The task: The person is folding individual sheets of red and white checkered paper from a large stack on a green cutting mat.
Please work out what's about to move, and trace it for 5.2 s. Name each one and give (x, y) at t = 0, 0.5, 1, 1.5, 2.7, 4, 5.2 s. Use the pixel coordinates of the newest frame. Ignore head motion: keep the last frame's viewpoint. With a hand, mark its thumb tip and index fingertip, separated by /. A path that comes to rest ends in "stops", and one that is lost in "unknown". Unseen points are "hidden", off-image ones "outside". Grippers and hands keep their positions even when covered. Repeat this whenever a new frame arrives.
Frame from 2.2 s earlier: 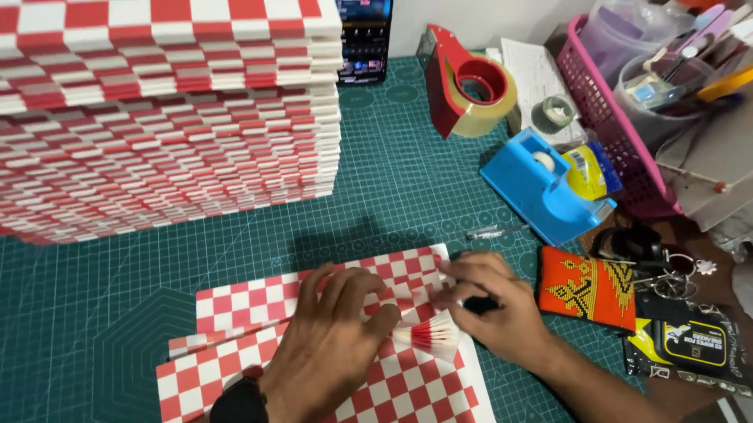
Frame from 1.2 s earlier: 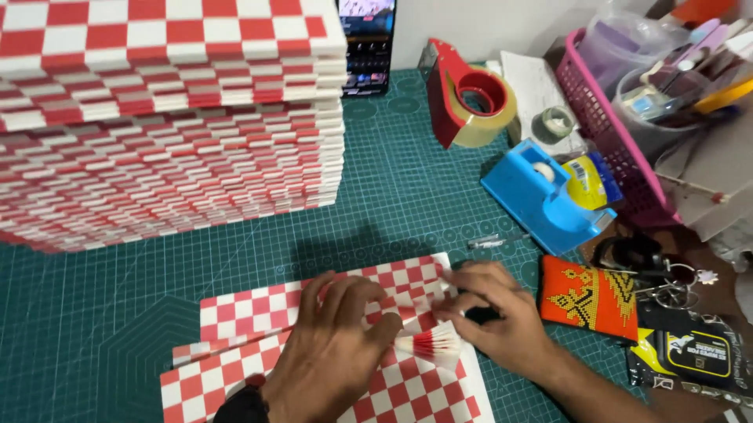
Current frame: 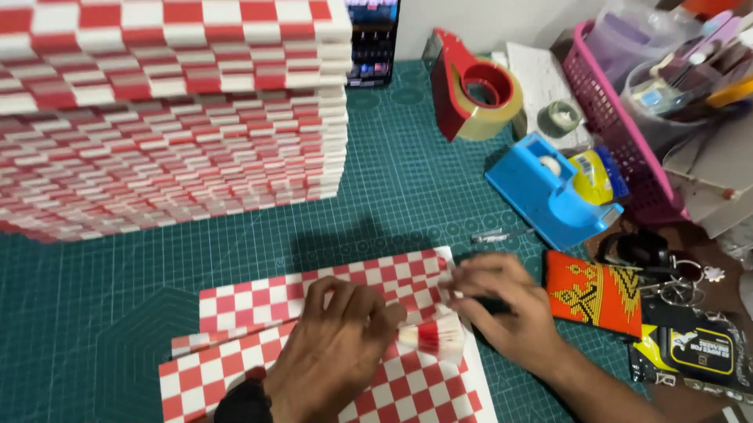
left hand: (377, 323)/(393, 314) (381, 325)/(390, 323) (378, 324)/(389, 318) (369, 326)/(389, 326) (370, 316)/(383, 343) (382, 322)/(388, 340) (381, 321)/(386, 348)
right hand: (456, 303)/(457, 279) (457, 304)/(460, 274) (456, 300)/(458, 267) (447, 301)/(446, 274) (449, 309)/(449, 280) (444, 339)/(438, 314) (460, 318)/(472, 287)

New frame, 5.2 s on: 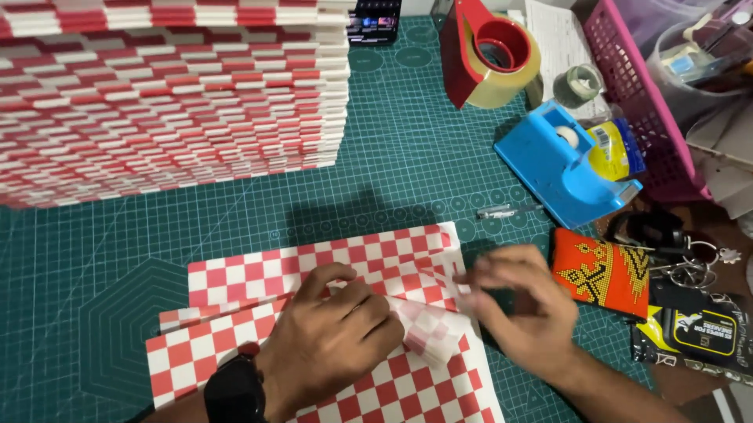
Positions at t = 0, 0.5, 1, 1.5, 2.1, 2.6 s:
right hand: (464, 298)/(479, 266) (462, 292)/(470, 260) (467, 291)/(479, 254) (468, 290)/(482, 261) (433, 344)/(433, 302) (501, 338)/(453, 308)

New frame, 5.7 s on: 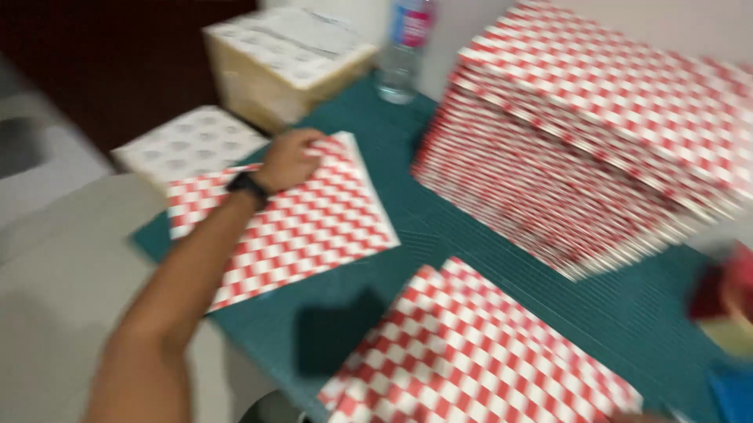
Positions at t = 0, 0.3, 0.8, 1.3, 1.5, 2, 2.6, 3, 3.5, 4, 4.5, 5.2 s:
left hand: (317, 157)/(327, 139) (324, 146)/(325, 122) (577, 356)/(567, 353) (579, 389)/(594, 368) (579, 385)/(595, 362) (569, 387)/(562, 372) (559, 381)/(563, 378) (556, 364)/(555, 380) (551, 366)/(561, 380) (554, 375)/(570, 380) (555, 372)/(574, 382) (532, 376)/(568, 381)
right hand: outside/(572, 411) outside outside (616, 419)/(613, 411) (614, 418)/(625, 401) outside/(653, 418) (615, 422)/(642, 396) (612, 415)/(630, 400) outside/(649, 422) outside/(654, 411) (618, 422)/(637, 407) outside/(631, 417)

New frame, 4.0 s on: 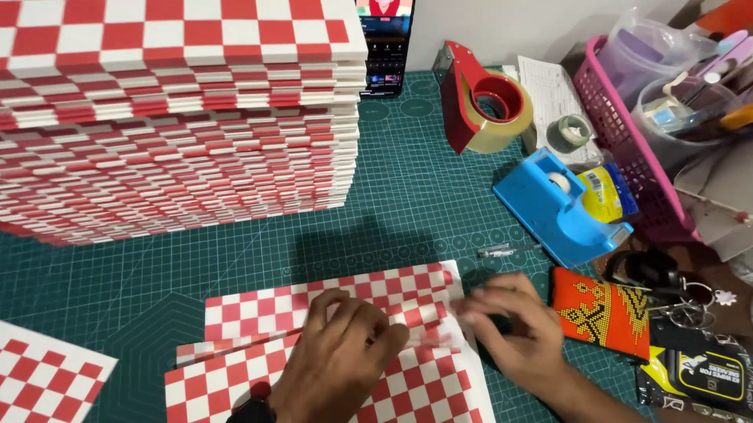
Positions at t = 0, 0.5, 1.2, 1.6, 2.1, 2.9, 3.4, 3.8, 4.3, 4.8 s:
left hand: (382, 332)/(395, 330) (381, 331)/(398, 328) (371, 342)/(396, 326) (377, 342)/(397, 324) (369, 339)/(392, 331) (376, 335)/(391, 326) (371, 331)/(384, 335) (373, 332)/(385, 340) stops
right hand: (457, 321)/(465, 295) (453, 318)/(457, 293) (456, 331)/(454, 317) (447, 332)/(457, 295) (457, 323)/(466, 288) (444, 326)/(455, 289) (441, 321)/(453, 285) (445, 313)/(453, 272) stops

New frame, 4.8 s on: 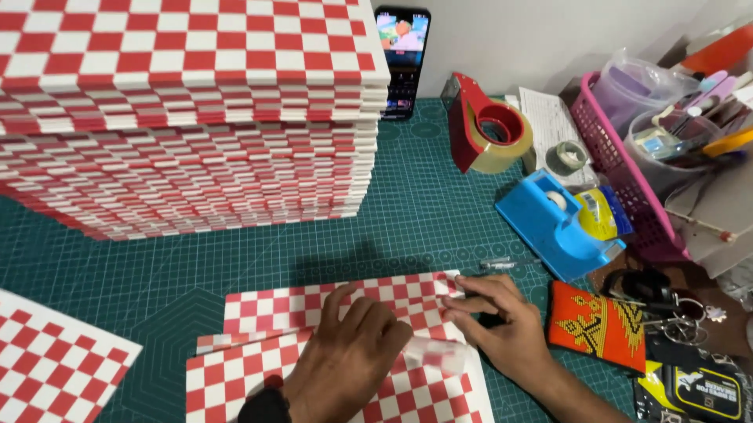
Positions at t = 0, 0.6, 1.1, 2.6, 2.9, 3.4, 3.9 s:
right hand: (449, 319)/(457, 277) (462, 313)/(468, 278) (462, 336)/(469, 296) (457, 324)/(465, 302) (449, 320)/(456, 286) (454, 318)/(461, 282) (459, 321)/(462, 294)

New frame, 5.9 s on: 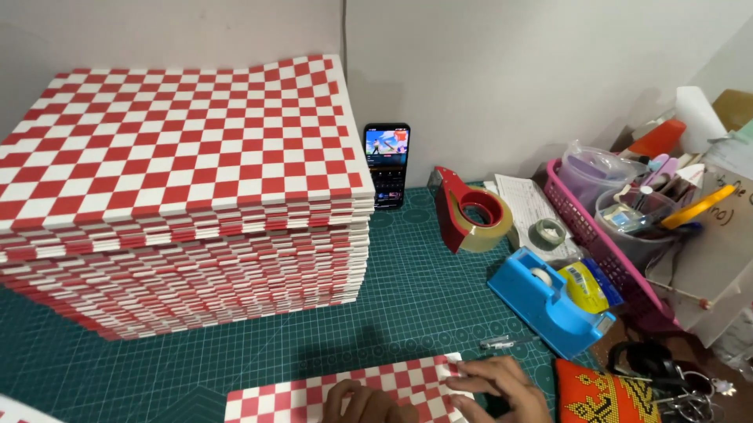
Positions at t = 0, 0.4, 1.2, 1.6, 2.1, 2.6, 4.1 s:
left hand: (386, 409)/outside (378, 412)/outside (391, 422)/outside (402, 419)/outside (390, 419)/outside (388, 418)/outside outside
right hand: (452, 400)/(456, 364) (452, 399)/(450, 381) (452, 407)/(459, 367) (456, 417)/(470, 387) (450, 413)/(455, 377) (454, 412)/(456, 379) (458, 422)/(465, 393)

